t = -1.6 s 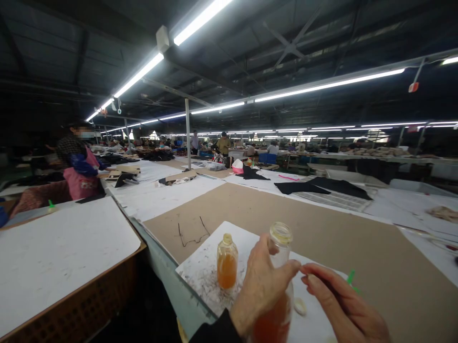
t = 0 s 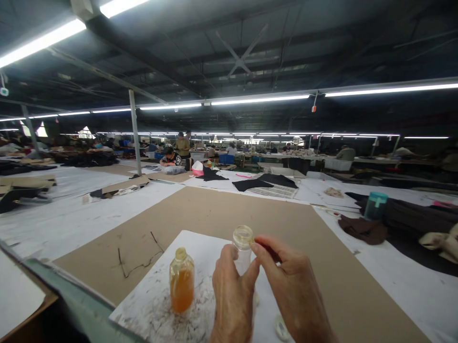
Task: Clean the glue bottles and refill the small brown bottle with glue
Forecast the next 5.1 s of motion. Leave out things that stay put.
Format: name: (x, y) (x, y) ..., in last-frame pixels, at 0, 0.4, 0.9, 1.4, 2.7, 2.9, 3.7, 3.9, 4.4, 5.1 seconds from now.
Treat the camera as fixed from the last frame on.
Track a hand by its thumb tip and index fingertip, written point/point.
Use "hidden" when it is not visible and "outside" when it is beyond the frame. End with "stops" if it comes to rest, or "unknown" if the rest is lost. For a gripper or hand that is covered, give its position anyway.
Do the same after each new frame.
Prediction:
large clear bottle of amber glue: (242, 288) (247, 291) (239, 292) (235, 291) (238, 302) (240, 297) (243, 294) (243, 294) (241, 292) (239, 284)
left hand: (254, 253)/(244, 256) (255, 261)/(247, 257) (250, 260)/(241, 256) (251, 261)/(238, 261) (250, 264)/(242, 252) (252, 262)/(244, 256) (256, 264)/(246, 259) (256, 263)/(247, 258) (254, 265)/(244, 257) (251, 265)/(243, 259)
right hand: (256, 245)/(250, 246) (260, 239)/(251, 250) (254, 239)/(241, 246) (250, 243)/(243, 245) (253, 243)/(250, 256) (258, 247)/(255, 255) (262, 247)/(256, 250) (258, 248)/(249, 248) (268, 262)/(251, 263) (252, 254)/(244, 251)

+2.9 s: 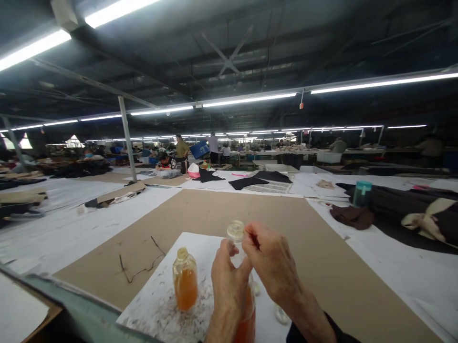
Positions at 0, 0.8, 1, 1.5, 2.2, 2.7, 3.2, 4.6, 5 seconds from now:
large clear bottle of amber glue: (239, 285) (241, 282) (241, 282) (240, 280) (238, 273) (238, 272) (239, 274) stops
right hand: (252, 238)/(249, 246) (255, 237)/(250, 241) (252, 239)/(244, 240) (261, 250)/(246, 253) (247, 245)/(240, 243) (249, 238)/(244, 242) (251, 238)/(247, 244) (248, 234)/(246, 245) (253, 240)/(247, 244)

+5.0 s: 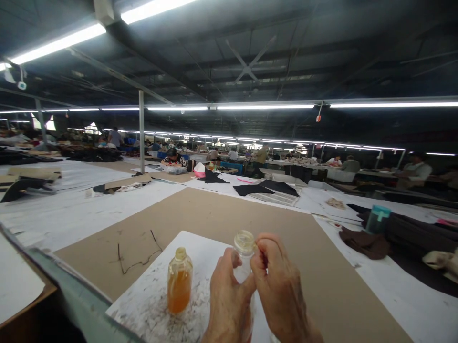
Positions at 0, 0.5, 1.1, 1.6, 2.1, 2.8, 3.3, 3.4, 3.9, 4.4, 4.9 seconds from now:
right hand: (262, 252)/(254, 256) (262, 249)/(258, 257) (261, 246)/(264, 254) (262, 245)/(266, 255) (261, 250)/(259, 251) (253, 254)/(251, 251) (257, 246)/(257, 249) (261, 248)/(255, 248) (261, 256)/(250, 252) (262, 252)/(256, 256) (264, 252)/(257, 252)

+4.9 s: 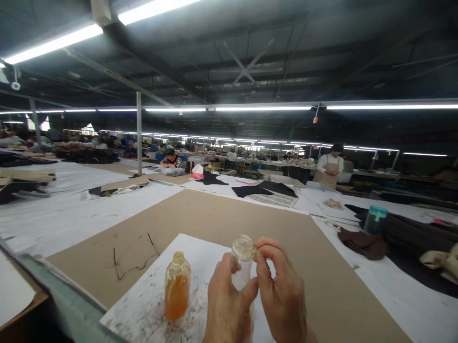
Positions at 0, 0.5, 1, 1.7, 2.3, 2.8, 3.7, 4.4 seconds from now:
left hand: (255, 276)/(246, 268) (250, 273)/(241, 267) (251, 275)/(244, 266) (250, 280)/(243, 266) stops
right hand: (264, 256)/(257, 257) (268, 267)/(261, 265) (264, 253)/(256, 254) (253, 249)/(249, 253) (251, 247)/(246, 249) (252, 246)/(246, 254) (252, 247)/(244, 252) (254, 251)/(248, 268)

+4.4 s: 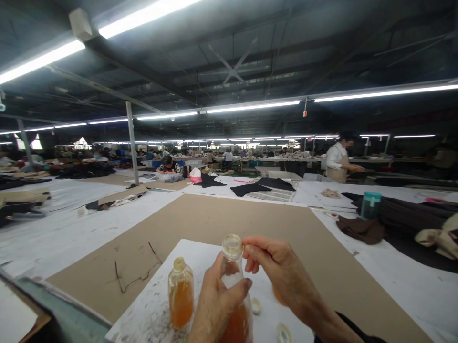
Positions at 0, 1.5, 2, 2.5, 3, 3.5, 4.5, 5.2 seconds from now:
right hand: (247, 249)/(242, 266) (248, 251)/(240, 262) (248, 252)/(245, 262) (246, 246)/(249, 256) (243, 252)/(241, 255) (246, 246)/(248, 258) (248, 243)/(253, 254) (251, 248)/(251, 259)

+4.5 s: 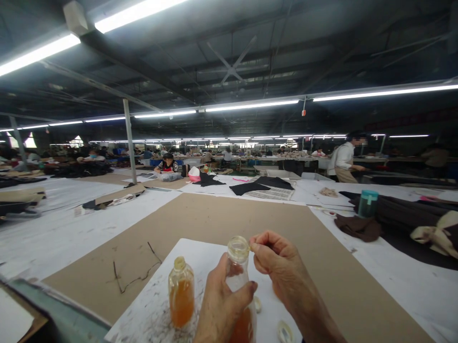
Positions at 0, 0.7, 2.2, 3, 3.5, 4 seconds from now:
right hand: (251, 243)/(257, 254) (255, 247)/(255, 258) (256, 259)/(244, 251) (257, 251)/(250, 259) (253, 246)/(255, 261) (258, 247)/(259, 263)

